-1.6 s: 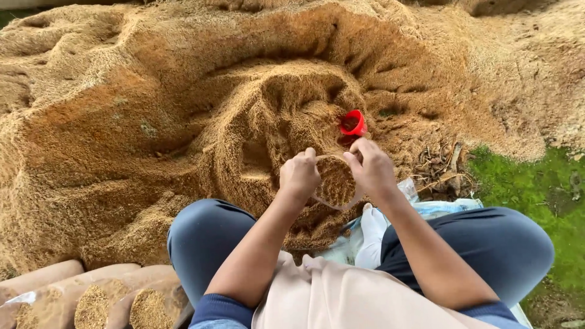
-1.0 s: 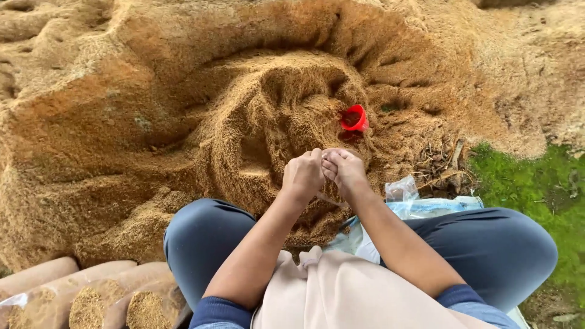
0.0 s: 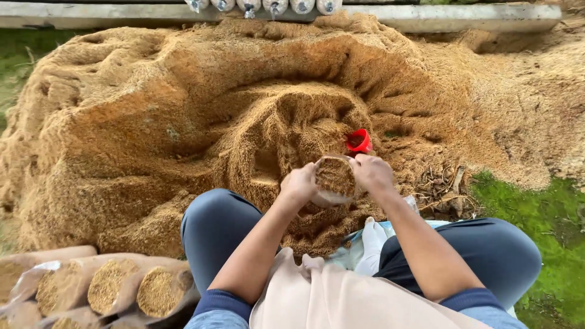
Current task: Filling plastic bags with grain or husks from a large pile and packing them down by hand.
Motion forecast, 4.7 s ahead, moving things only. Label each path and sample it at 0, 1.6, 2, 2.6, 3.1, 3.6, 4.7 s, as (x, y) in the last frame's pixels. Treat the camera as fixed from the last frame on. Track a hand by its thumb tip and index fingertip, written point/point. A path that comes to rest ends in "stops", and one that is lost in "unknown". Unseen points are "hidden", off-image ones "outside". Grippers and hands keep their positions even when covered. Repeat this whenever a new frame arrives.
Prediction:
clear plastic bag of husks: (334, 180) outside outside outside (87, 309) (165, 298) (172, 319)
left hand: (323, 185)/(315, 174) outside outside outside (35, 328)/(24, 304) (135, 324)/(128, 305) outside
right hand: (352, 165)/(356, 172) (131, 154)/(119, 153) (63, 281)/(83, 291) (95, 287)/(118, 289) (98, 269)/(123, 268) (163, 276)/(178, 261) (143, 286)/(162, 269)

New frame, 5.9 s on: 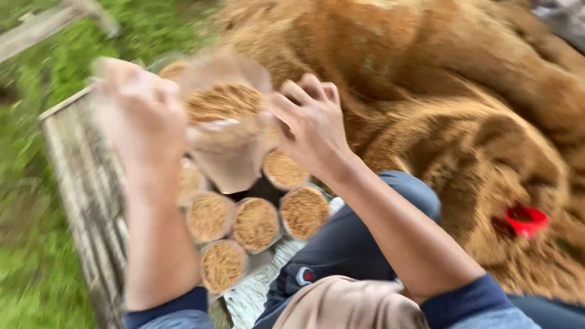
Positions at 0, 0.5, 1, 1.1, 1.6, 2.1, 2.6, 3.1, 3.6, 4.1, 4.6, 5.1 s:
red plastic funnel scoop: (526, 220) (526, 220) (526, 220) (526, 220) (553, 213) (550, 221) outside (557, 206) outside outside stops
clear plastic bag of husks: (226, 119) outside (550, 218) (532, 216) outside outside (555, 209) (504, 213) (536, 217) (529, 231) (522, 234) (515, 227)
left hand: (160, 85)/(156, 89) (496, 26)/(476, 56) (466, 180)/(454, 178) (472, 176)/(461, 180) (505, 178)/(518, 187) (488, 180)/(513, 183) (512, 186)/(531, 186) (501, 187)/(514, 187) (504, 188)/(518, 187) (502, 199)/(493, 195) (498, 204)/(488, 202) (496, 205)/(495, 205)
right hand: (275, 113)/(267, 105) outside (542, 230)/(539, 225) (578, 230)/(578, 227) (512, 215)/(527, 223) (529, 227)/(533, 229) outside (532, 216)/(553, 207) outside (536, 224)/(538, 233) (500, 211)/(493, 201) (498, 195)/(482, 199)

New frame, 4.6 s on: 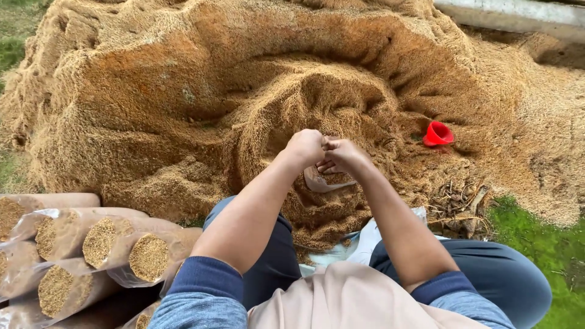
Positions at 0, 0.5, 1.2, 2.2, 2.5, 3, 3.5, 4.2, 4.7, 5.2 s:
red plastic funnel scoop: (438, 134) (438, 134) (438, 134) (426, 138) (394, 129) (368, 143) (393, 124) (363, 134) (417, 142) (417, 142)
clear plastic bag of husks: (329, 175) (328, 172) (328, 170) (334, 166) (334, 165) (346, 164) (339, 165) (336, 164) (331, 177) (333, 179)
left hand: (323, 150)/(320, 151) (323, 151)/(326, 149) (320, 152)/(322, 147) (301, 158)/(320, 145) (306, 157)/(321, 144) (315, 156)/(333, 147) (318, 153)/(327, 142) (330, 144)/(334, 138) (330, 153)/(333, 149) (329, 155)/(334, 150)
right hand: (326, 156)/(322, 147) (321, 141)/(320, 148) (331, 156)/(325, 157) (425, 143)/(431, 153) (400, 129)/(401, 131) (361, 145)/(363, 143) (398, 124)/(400, 119) (372, 131)/(379, 119) (338, 148)/(334, 146) (331, 153)/(328, 147)

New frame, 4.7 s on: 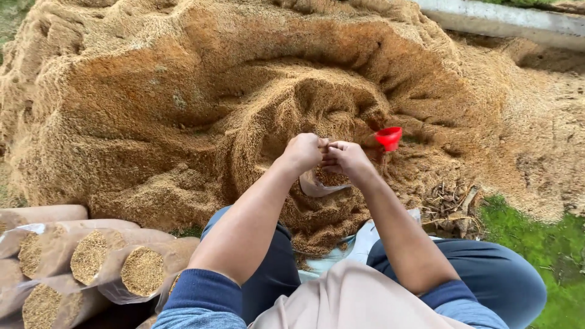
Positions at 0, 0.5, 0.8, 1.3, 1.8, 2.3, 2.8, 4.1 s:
left hand: (322, 154)/(325, 150) (321, 155)/(326, 150) (321, 155)/(327, 149) (313, 161)/(311, 156) (320, 162)/(315, 154) (320, 156)/(314, 150) (316, 154)/(315, 149) (325, 154)/(327, 147)
right hand: (330, 148)/(326, 146) (322, 154)/(319, 147) (322, 167)/(317, 168) (322, 157)/(317, 152) (330, 152)/(326, 150) (321, 156)/(318, 151) (323, 173)/(319, 174) (321, 158)/(320, 155)

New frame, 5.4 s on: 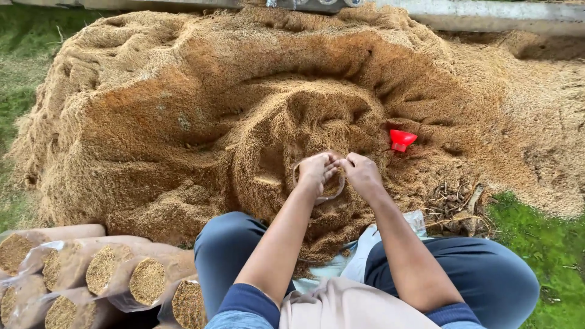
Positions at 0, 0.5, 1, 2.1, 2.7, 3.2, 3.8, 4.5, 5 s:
left hand: (324, 157)/(330, 156) (326, 161)/(332, 159) (336, 171)/(339, 171) (299, 159)/(301, 157) (309, 160)/(309, 161) (308, 157)/(308, 156) (306, 157)/(306, 155) (310, 155)/(305, 152) (305, 152)/(304, 152)
right hand: (341, 164)/(346, 173) (338, 162)/(344, 172) (336, 162)/(343, 170) (338, 162)/(345, 168) (302, 176)/(311, 168) (301, 174)/(308, 169) (308, 175)/(312, 163) (322, 165)/(316, 162) (309, 179)/(307, 176)

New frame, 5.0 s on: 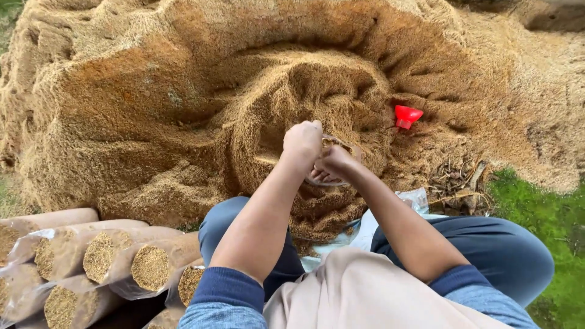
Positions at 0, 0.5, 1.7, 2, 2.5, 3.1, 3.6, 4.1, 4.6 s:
left hand: (315, 136)/(313, 136) (320, 140)/(317, 138) (319, 137)/(317, 136) (344, 151)/(342, 156) (341, 150)/(346, 153) (342, 168)/(343, 172) (334, 176)/(338, 177) (323, 148)/(320, 140) (308, 159)/(303, 148)
right hand: (319, 164)/(316, 161) (313, 159)/(316, 157) (347, 146)/(363, 148) (352, 148)/(356, 159) (347, 152)/(352, 163) (348, 154)/(352, 163) (349, 151)/(353, 161) (350, 151)/(354, 161) (324, 159)/(324, 166)

